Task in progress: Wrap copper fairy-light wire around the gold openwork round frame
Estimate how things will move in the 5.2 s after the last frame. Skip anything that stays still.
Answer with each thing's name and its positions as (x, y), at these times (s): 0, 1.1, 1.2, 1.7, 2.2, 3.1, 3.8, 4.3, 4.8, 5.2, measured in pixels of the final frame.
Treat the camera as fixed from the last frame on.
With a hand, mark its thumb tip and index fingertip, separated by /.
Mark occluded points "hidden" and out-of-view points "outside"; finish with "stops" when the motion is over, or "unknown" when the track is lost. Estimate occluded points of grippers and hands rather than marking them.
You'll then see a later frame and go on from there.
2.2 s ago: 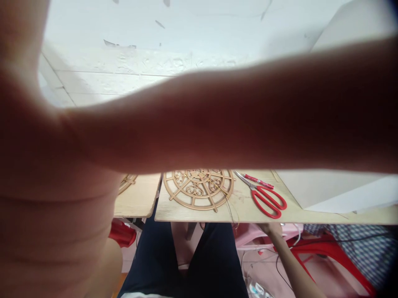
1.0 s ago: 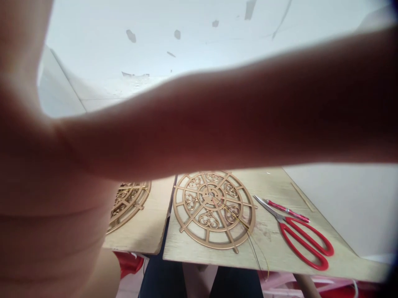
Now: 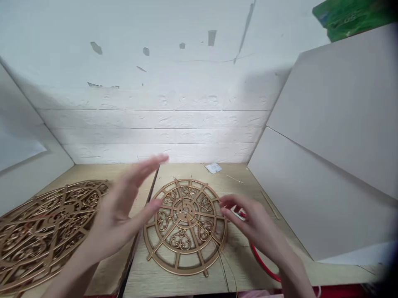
red battery stick: (240, 214) (221, 188) (198, 178) (161, 187) (159, 185) (157, 190) (148, 184) (145, 184) (164, 187) (166, 187)
small gold openwork round frame: (185, 217) (186, 197) stops
copper fairy-light wire: (215, 244) (215, 244) (215, 244) (215, 244) (176, 186) (171, 183) (169, 176) (176, 174) (174, 178) (175, 179)
left hand: (157, 206)/(155, 165) (183, 218)/(190, 200) (184, 195)/(187, 177) (165, 176)/(169, 176) (169, 179)/(170, 179) (170, 181)/(169, 179) (158, 173)/(160, 173) (156, 173)/(151, 165) (168, 182)/(168, 178) (172, 184)/(171, 178)
right hand: (222, 209)/(217, 206) (219, 183)/(216, 182) (197, 174)/(196, 173) (181, 173)/(180, 172) (181, 186)/(179, 187) (176, 183)/(175, 187) (182, 176)/(180, 171) (192, 170)/(192, 169) (180, 179)/(180, 176) (179, 180)/(178, 177)

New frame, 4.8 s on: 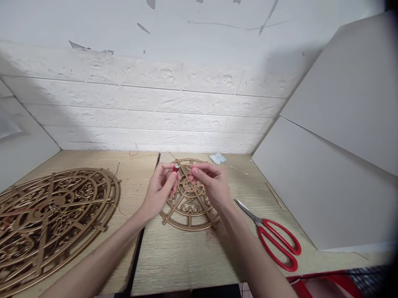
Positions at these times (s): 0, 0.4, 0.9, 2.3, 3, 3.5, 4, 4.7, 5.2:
red battery stick: (174, 179) (176, 179) (168, 185) (176, 185) (178, 188) (176, 192) (163, 179) (166, 176) (168, 177)
copper fairy-light wire: (186, 169) (186, 171) (186, 167) (187, 172) (186, 173) (185, 174) (183, 168) (174, 179) (176, 180)
left hand: (178, 173)/(176, 169) (182, 175)/(179, 169) (174, 168)/(172, 167) (183, 176)/(185, 166) (186, 183)/(185, 169) (184, 183)/(182, 174) (162, 162)/(156, 162) (161, 169)/(158, 170) (161, 170)/(156, 171)
right hand: (193, 170)/(192, 167) (191, 171)/(189, 168) (199, 164)/(198, 166) (190, 171)/(188, 169) (188, 173)/(185, 175) (189, 173)/(185, 170) (196, 168)/(194, 167) (176, 182)/(174, 180) (177, 182)/(176, 182)

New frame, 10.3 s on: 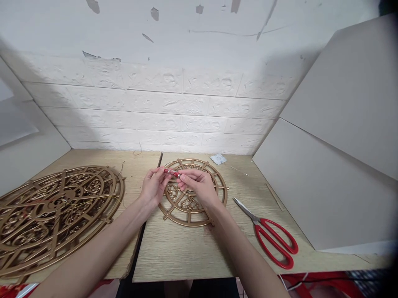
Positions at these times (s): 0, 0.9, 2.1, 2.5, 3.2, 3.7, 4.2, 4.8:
red battery stick: (172, 173) (172, 172) (172, 169) (173, 170) (173, 170) (173, 170) (173, 171) (164, 177)
copper fairy-light wire: (180, 175) (180, 176) (181, 174) (181, 176) (182, 176) (182, 177) (183, 178) (180, 161)
right hand: (181, 177)/(178, 172) (181, 177)/(179, 174) (182, 175)/(180, 171) (183, 176)/(175, 170) (184, 175)/(176, 170) (184, 176)/(176, 170) (183, 178)/(176, 171) (194, 166)/(195, 168)

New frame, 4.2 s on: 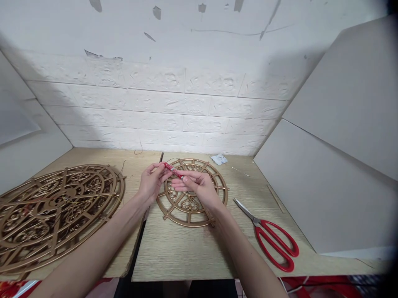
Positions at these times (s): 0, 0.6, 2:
red battery stick: (173, 171) (164, 177) (144, 234)
copper fairy-light wire: (183, 178) (180, 161) (223, 219)
right hand: (183, 178)/(176, 171) (194, 166)/(195, 168) (147, 229)/(142, 230)

